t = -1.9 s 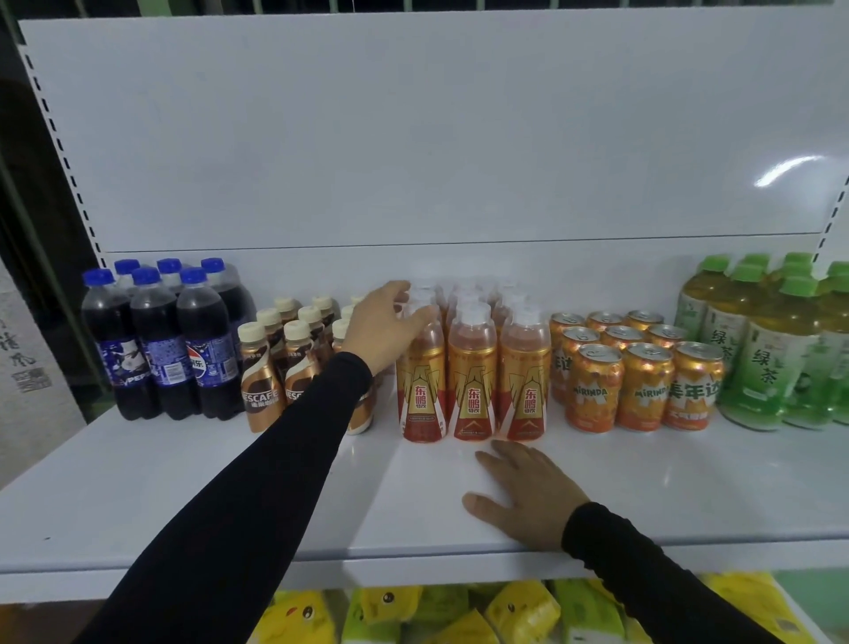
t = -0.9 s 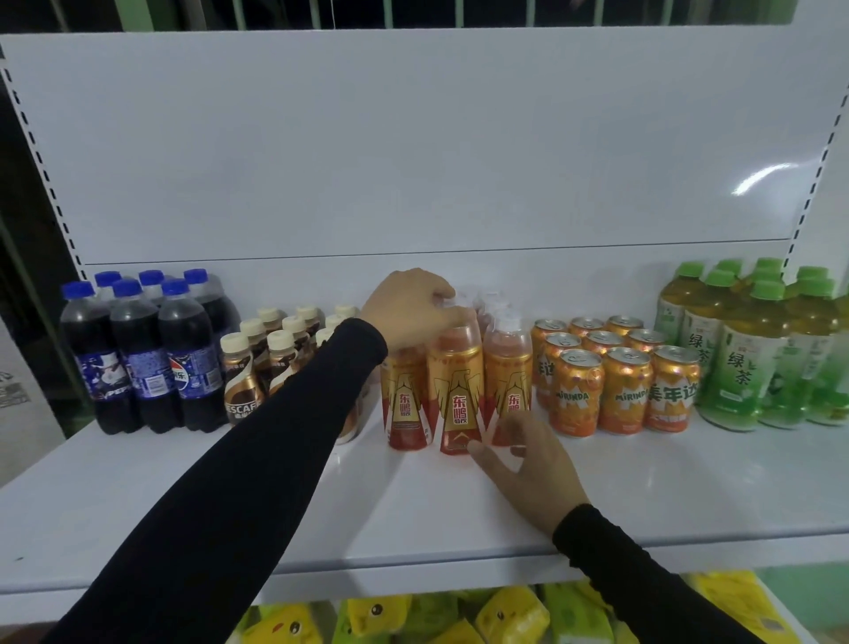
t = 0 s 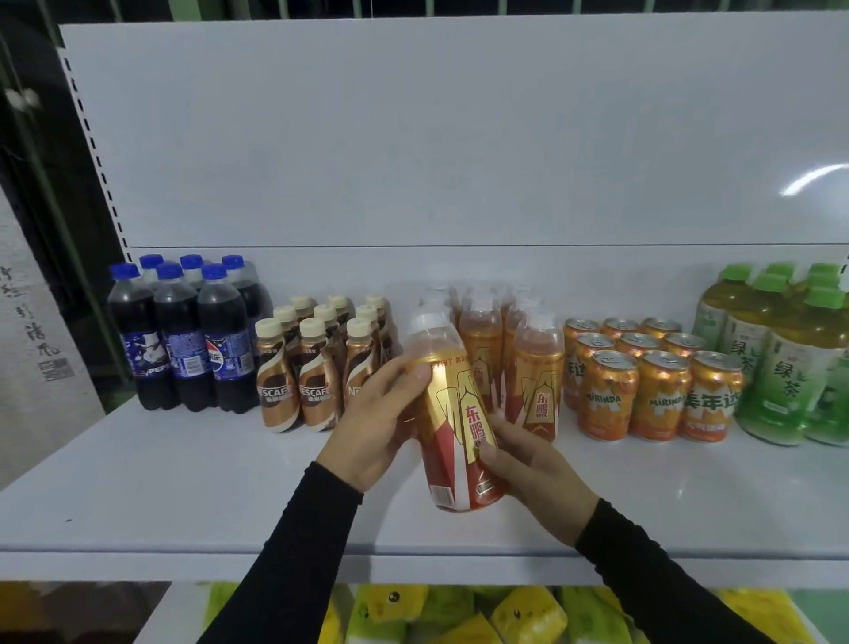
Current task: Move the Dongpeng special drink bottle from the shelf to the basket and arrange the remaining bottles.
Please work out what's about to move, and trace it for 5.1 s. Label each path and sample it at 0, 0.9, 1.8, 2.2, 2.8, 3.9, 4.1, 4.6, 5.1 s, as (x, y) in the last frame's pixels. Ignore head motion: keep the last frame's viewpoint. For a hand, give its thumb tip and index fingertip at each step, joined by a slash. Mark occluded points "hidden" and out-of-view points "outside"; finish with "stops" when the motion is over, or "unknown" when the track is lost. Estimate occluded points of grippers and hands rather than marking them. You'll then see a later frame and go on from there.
gold and red Dongpeng drink bottle: (452, 412) (444, 420) (447, 402) (446, 406) (460, 390) (409, 356) (405, 354) (404, 359) (429, 374)
left hand: (430, 370)/(441, 365) (429, 373)/(425, 365) (433, 368)/(414, 358) (429, 369)/(435, 368) (413, 347)/(428, 354) (389, 317)/(406, 330) (383, 312)/(398, 334) (381, 314)/(397, 338) (434, 389)/(402, 310)
right hand: (472, 451)/(459, 423) (465, 465)/(449, 428) (433, 475)/(452, 418) (477, 452)/(458, 417) (474, 453)/(469, 408) (410, 419)/(445, 332) (406, 403)/(433, 328) (399, 411)/(430, 331) (424, 429)/(429, 376)

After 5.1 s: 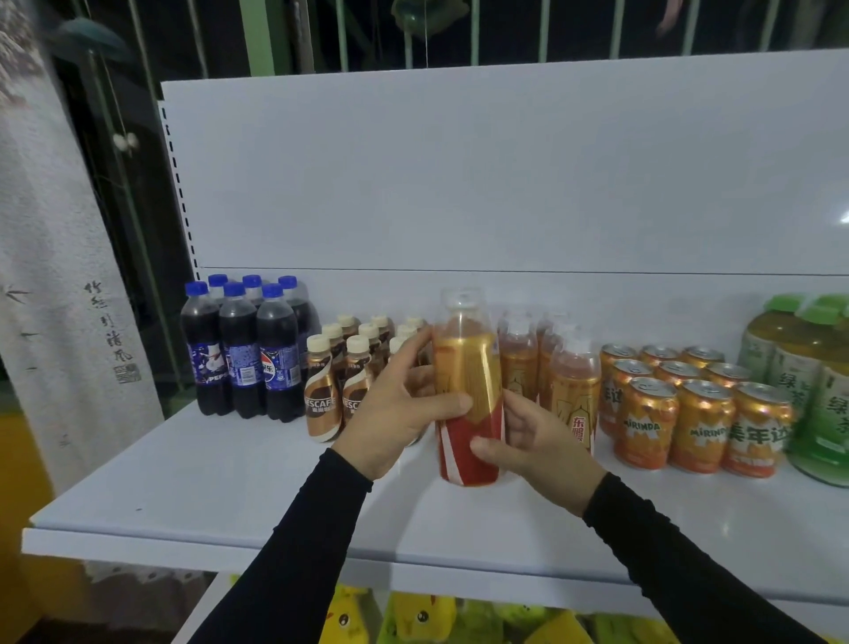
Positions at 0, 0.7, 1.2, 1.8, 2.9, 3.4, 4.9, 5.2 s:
gold and red Dongpeng drink bottle: (468, 392) (518, 428) (524, 439) (542, 403) (564, 358) stops
gold and red Dongpeng drink bottle: (573, 396) (573, 396) (573, 396) (573, 396) (579, 401) (600, 414) (556, 439) (584, 442)
left hand: (474, 406)/(445, 330) (516, 437)/(516, 383) (533, 383)/(540, 347) (534, 346)/(537, 327) (601, 349)/(573, 325) (613, 351)/(585, 346) (542, 413)/(545, 406) (585, 417)/(561, 399)
right hand: (464, 443)/(468, 394) (514, 485)/(527, 417) (519, 497)/(523, 439) (556, 515)/(573, 468) (573, 512)/(576, 473) (601, 464)/(610, 429) (612, 483)/(562, 463) (593, 505)/(587, 459)

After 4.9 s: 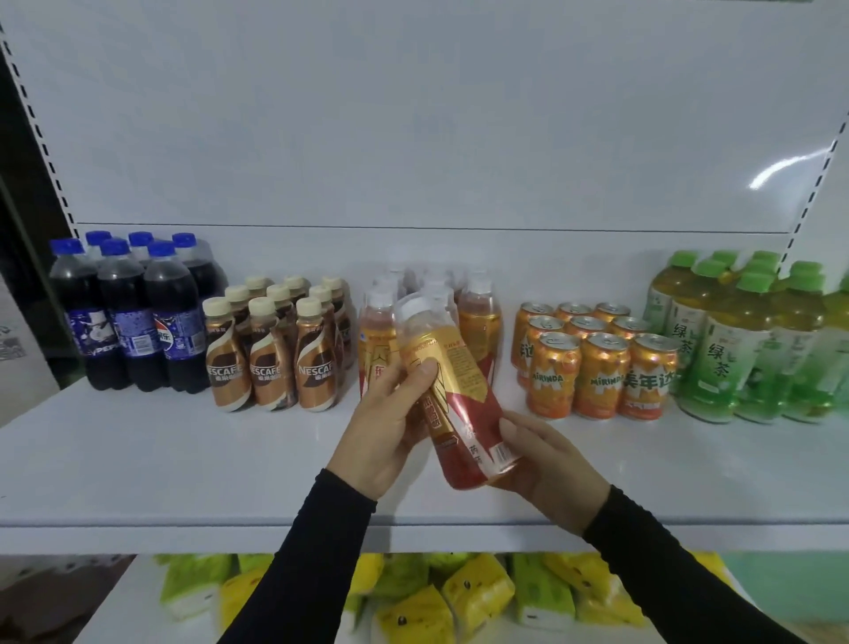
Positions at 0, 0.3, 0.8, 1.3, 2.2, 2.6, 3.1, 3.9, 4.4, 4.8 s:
gold and red Dongpeng drink bottle: (451, 394) (478, 395) (492, 398) (486, 382) (496, 377) (498, 360) (489, 300) (496, 285) (534, 341) (532, 355)
left hand: (436, 368)/(444, 362) (480, 371)/(461, 354) (478, 363)/(472, 363) (470, 354)/(470, 348) (454, 349)/(460, 349) (522, 340)/(431, 253) (464, 235)/(435, 242) (503, 229)/(441, 187) (549, 380)/(562, 287) (545, 392)/(560, 303)
right hand: (492, 433)/(462, 417) (480, 455)/(483, 412) (529, 433)/(491, 416) (520, 431)/(487, 403) (518, 429)/(492, 393) (478, 428)/(498, 366) (501, 391)/(535, 289) (517, 339)/(517, 288) (513, 402)/(536, 341) (515, 409)/(538, 344)

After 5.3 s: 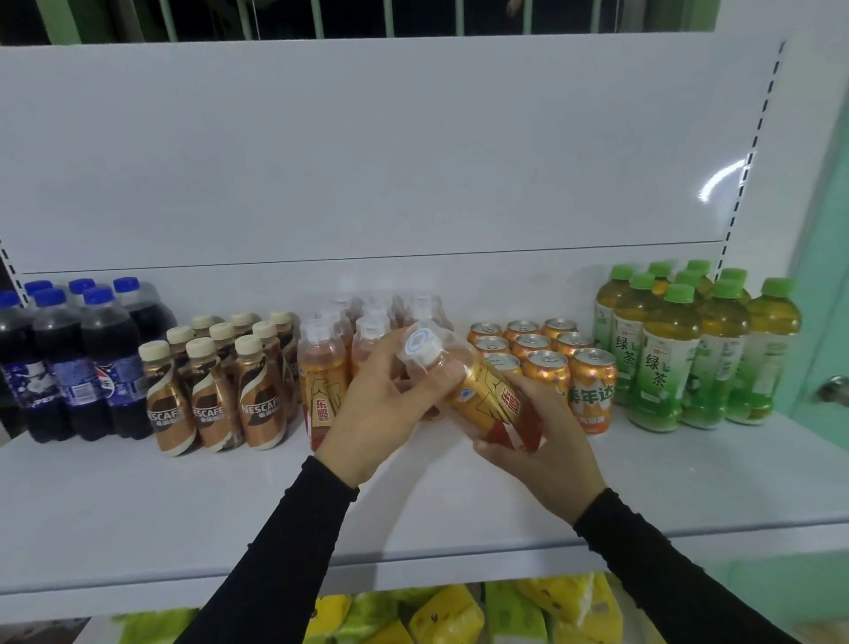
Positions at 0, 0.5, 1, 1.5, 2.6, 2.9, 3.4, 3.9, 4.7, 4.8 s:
gold and red Dongpeng drink bottle: (475, 389) (535, 429) (660, 513) outside outside outside outside outside outside outside
left hand: (459, 369)/(445, 337) (510, 415)/(499, 371) (625, 473)/(621, 441) outside outside outside outside outside outside outside
right hand: (477, 445)/(502, 375) (538, 491)/(571, 409) (711, 607)/(763, 526) unknown

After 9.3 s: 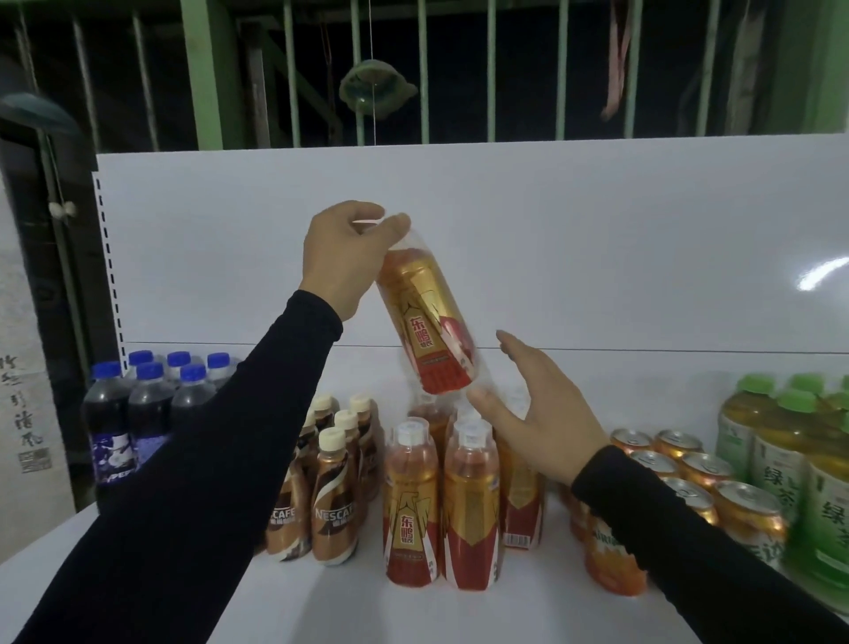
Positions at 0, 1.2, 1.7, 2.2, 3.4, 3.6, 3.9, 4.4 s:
gold and red Dongpeng drink bottle: (422, 308) (491, 398) (506, 410) (507, 403) (503, 394) (500, 406) (502, 399) (516, 381)
left hand: (406, 214)/(388, 216) (489, 346)/(474, 341) (495, 364)/(490, 360) (487, 360)/(483, 359) (493, 361)/(475, 344) (493, 368)/(476, 352) (492, 355)/(467, 342) (515, 366)/(480, 332)
right hand: (470, 388)/(495, 328) (498, 464)/(509, 417) (525, 454)/(511, 423) (527, 449)/(516, 423) (514, 463)/(514, 414) (513, 461)/(503, 420) (501, 460)/(516, 412) (533, 442)/(531, 398)

